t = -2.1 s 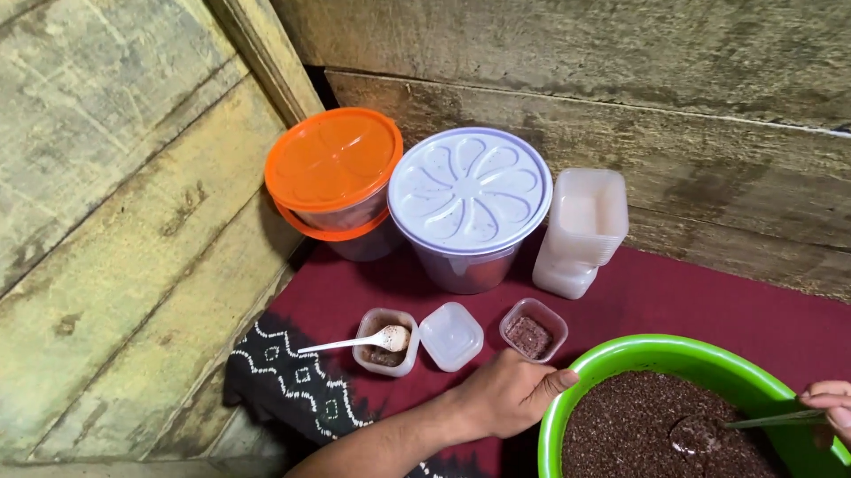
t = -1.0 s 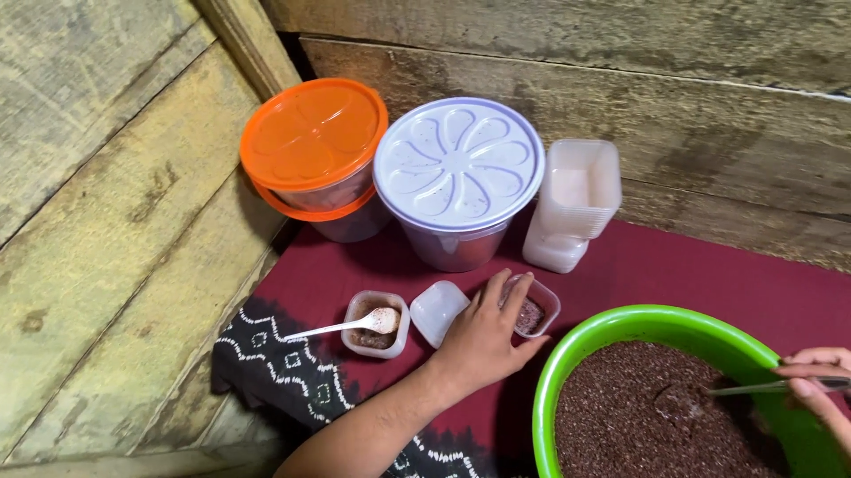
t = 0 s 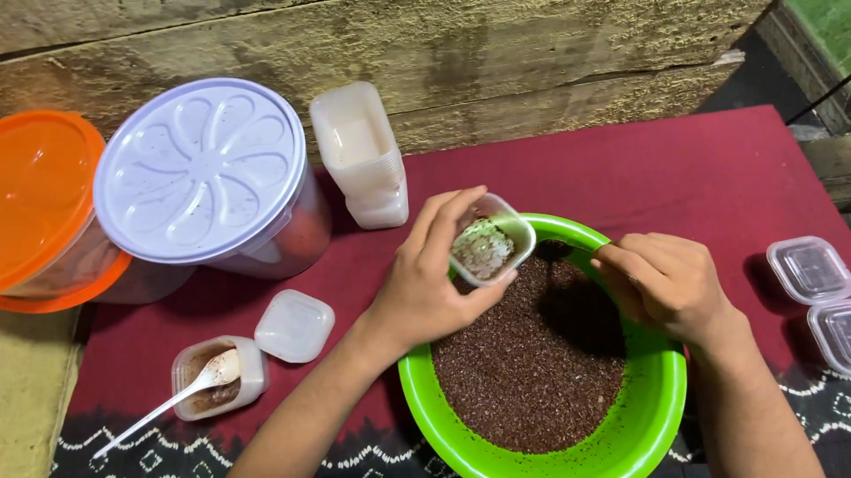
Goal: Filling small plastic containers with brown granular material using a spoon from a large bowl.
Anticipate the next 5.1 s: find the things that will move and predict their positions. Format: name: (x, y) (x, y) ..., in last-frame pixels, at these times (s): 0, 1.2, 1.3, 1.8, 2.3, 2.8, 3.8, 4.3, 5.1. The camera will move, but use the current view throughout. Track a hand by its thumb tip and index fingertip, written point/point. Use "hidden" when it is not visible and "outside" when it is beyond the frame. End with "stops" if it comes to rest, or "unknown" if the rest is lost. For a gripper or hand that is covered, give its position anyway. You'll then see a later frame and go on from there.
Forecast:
small clear plastic container: (488, 242) (493, 233) (494, 235) (500, 246) (515, 270) (517, 269) (431, 401) (463, 344) (492, 391)
metal spoon: (592, 256) (553, 213) (555, 214) (563, 203) (561, 193) (542, 217) (590, 445) (622, 416) (723, 458)
large green bowl: (539, 352) (539, 352) (539, 352) (539, 352) (539, 352) (539, 352) (539, 352) (539, 352) (552, 329)
left hand: (510, 274)/(482, 190) (511, 269)/(479, 180) (512, 269)/(478, 180) (519, 282)/(491, 189) (525, 315)/(515, 205) (525, 313)/(512, 203) (460, 435)/(381, 360) (494, 372)/(412, 308) (523, 408)/(424, 365)
right hand: (597, 262)/(604, 256) (597, 241)/(593, 254) (600, 240)/(596, 253) (642, 236)/(637, 251) (650, 227)/(644, 235) (619, 321)/(612, 305) (675, 437)/(660, 420) (705, 374)/(689, 364) (767, 360)/(745, 351)

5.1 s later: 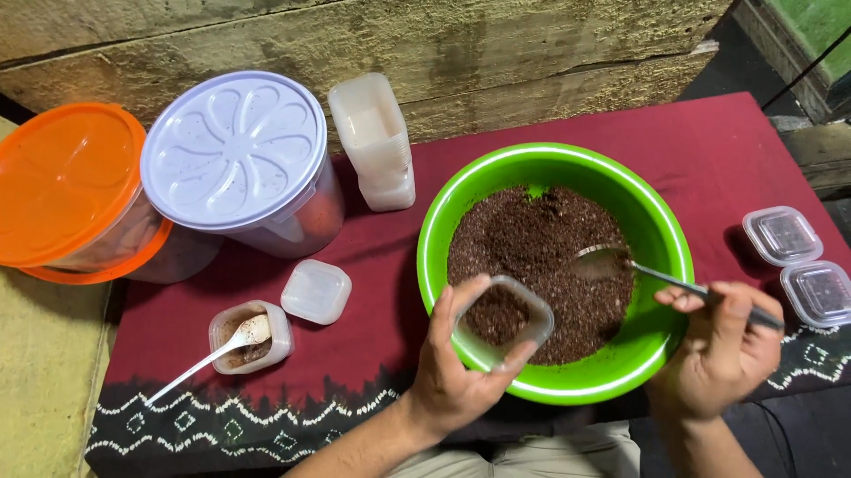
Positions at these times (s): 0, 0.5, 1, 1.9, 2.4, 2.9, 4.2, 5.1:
small clear plastic container: (503, 323) (496, 216) (491, 220) (435, 324) (457, 371) (534, 390) (577, 452) (435, 344)
metal spoon: (672, 281) (616, 180) (576, 205) (567, 218) (567, 218) (567, 218) (567, 218) (545, 205)
large green bowl: (553, 272) (540, 184) (532, 191) (530, 192) (530, 192) (530, 192) (536, 183) (530, 188)
left hand: (529, 341)/(446, 294) (521, 234)/(450, 182) (518, 249)/(455, 167) (451, 358)/(409, 288) (461, 415)/(446, 323) (525, 435)/(540, 337) outside/(600, 399) (445, 384)/(422, 298)
right hand: (737, 293)/(719, 289) (660, 174)/(652, 178) (599, 197)/(599, 193) (637, 275)/(678, 237) (554, 380)/(532, 328) (611, 169)/(645, 125) (584, 144)/(592, 142) (571, 178)/(554, 178)

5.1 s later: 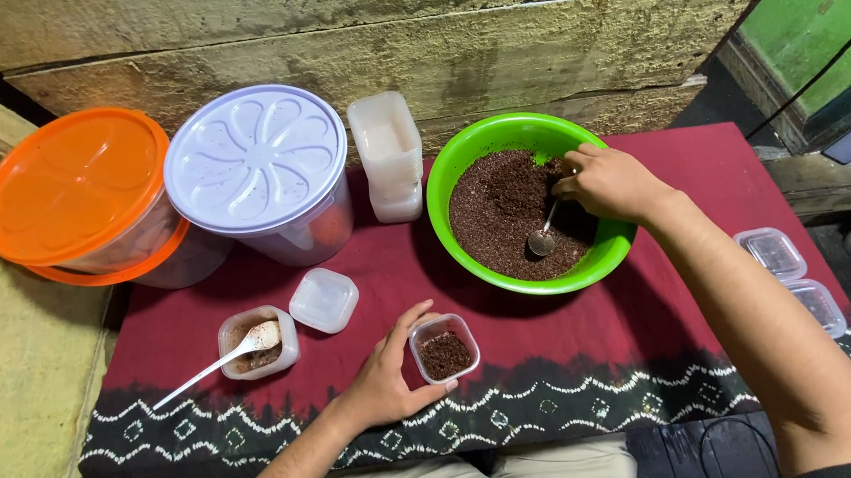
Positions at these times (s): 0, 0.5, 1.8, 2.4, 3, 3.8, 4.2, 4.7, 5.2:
small clear plastic container: (444, 349) (438, 347) (427, 338) (427, 338) (427, 338) (427, 338) (427, 338) (418, 325) (442, 315)
metal spoon: (551, 216) (556, 221) (581, 207) (565, 212) (568, 217) (562, 212) stops
large green bowl: (531, 203) (531, 203) (557, 192) (529, 203) stops
white plastic spoon: (221, 362) (221, 362) (221, 362) (215, 366) (206, 361) (291, 337) (408, 323) (444, 331) (464, 317)
left hand: (452, 389)/(430, 304) (448, 384)/(423, 300) (213, 386)/(184, 357) (202, 382)/(196, 367) (194, 368)/(184, 367) (281, 342)/(272, 335) (408, 321)/(411, 313) (444, 370)/(399, 294) (439, 337)/(435, 263)
right hand: (570, 195)/(554, 194) (575, 194)/(556, 189) (643, 186)/(644, 187) (570, 193)/(552, 183) (585, 203)/(558, 201) (511, 313)/(487, 297) (423, 321)/(414, 308) (442, 330)/(437, 325) (453, 320)/(456, 314)

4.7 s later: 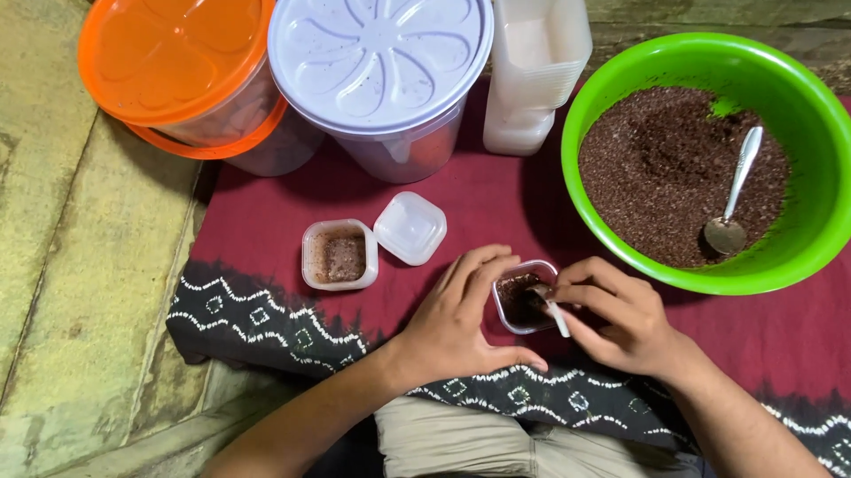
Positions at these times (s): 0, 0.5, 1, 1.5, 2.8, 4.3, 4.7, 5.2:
small clear plastic container: (527, 297) (545, 285) (536, 271) (538, 273) (536, 265) stops
white plastic spoon: (552, 309) (580, 300) (567, 290) (547, 277) (563, 281) stops
left hand: (548, 358)/(516, 257) (534, 308)/(560, 225) (528, 289)/(534, 232) (524, 293)/(537, 235) (533, 274)/(534, 236) (531, 277)/(536, 236) (533, 273)/(533, 231) (530, 266)/(537, 234)
right hand: (552, 310)/(546, 301) (565, 299)/(573, 294) (559, 287)/(570, 286) (553, 290)/(540, 279) (556, 286)/(553, 285) (563, 283)/(556, 280) stops

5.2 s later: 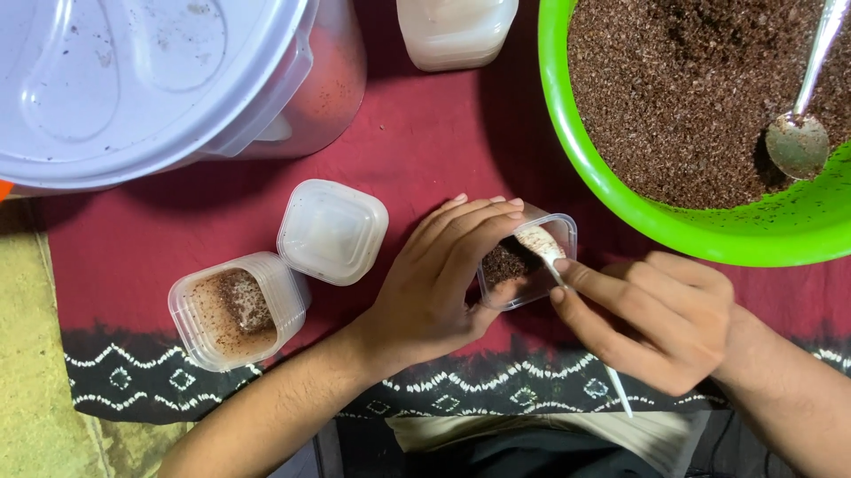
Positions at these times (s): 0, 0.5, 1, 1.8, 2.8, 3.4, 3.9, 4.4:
small clear plastic container: (527, 262) (525, 262) (522, 275) (485, 306) (448, 393) (453, 410) (432, 393) (428, 373)
white plastic spoon: (572, 295) (558, 300) (563, 309) (570, 319) (508, 423) (521, 409) (512, 369) (497, 382)
left hand: (515, 275)/(517, 223) (509, 277)/(524, 218) (513, 312)/(507, 196) (488, 354)/(465, 241) (469, 410)/(394, 366) (480, 425)/(403, 384) (456, 405)/(363, 370) (442, 396)/(351, 347)
right hand: (562, 304)/(563, 297) (554, 314)/(550, 306) (566, 315)/(543, 293) (562, 327)/(561, 323) (522, 428)/(494, 423) (529, 409)/(510, 398) (529, 384)/(512, 347) (519, 404)/(509, 376)

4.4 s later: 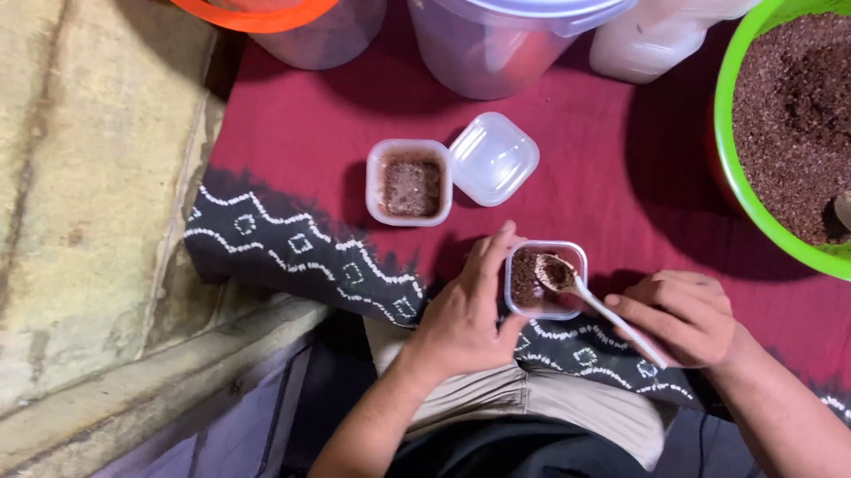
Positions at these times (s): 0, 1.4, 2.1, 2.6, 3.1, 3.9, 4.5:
small clear plastic container: (547, 280) (553, 296) (557, 301) (559, 293) (553, 281) (555, 289) (557, 288)
white plastic spoon: (598, 305) (597, 332) (606, 333) (569, 311) (565, 298) (601, 291) (602, 277)
left hand: (534, 315)/(504, 232) (548, 332)/(522, 237) (556, 333)/(522, 238) (550, 298)/(520, 242) (529, 272)/(513, 234) (528, 305)/(518, 240) (524, 305)/(517, 239)
right hand: (615, 325)/(612, 302) (594, 346)/(592, 335) (611, 348)/(603, 334) (626, 334)/(598, 325) (612, 330)/(603, 318) (603, 298)/(599, 288) (603, 285)/(599, 276)

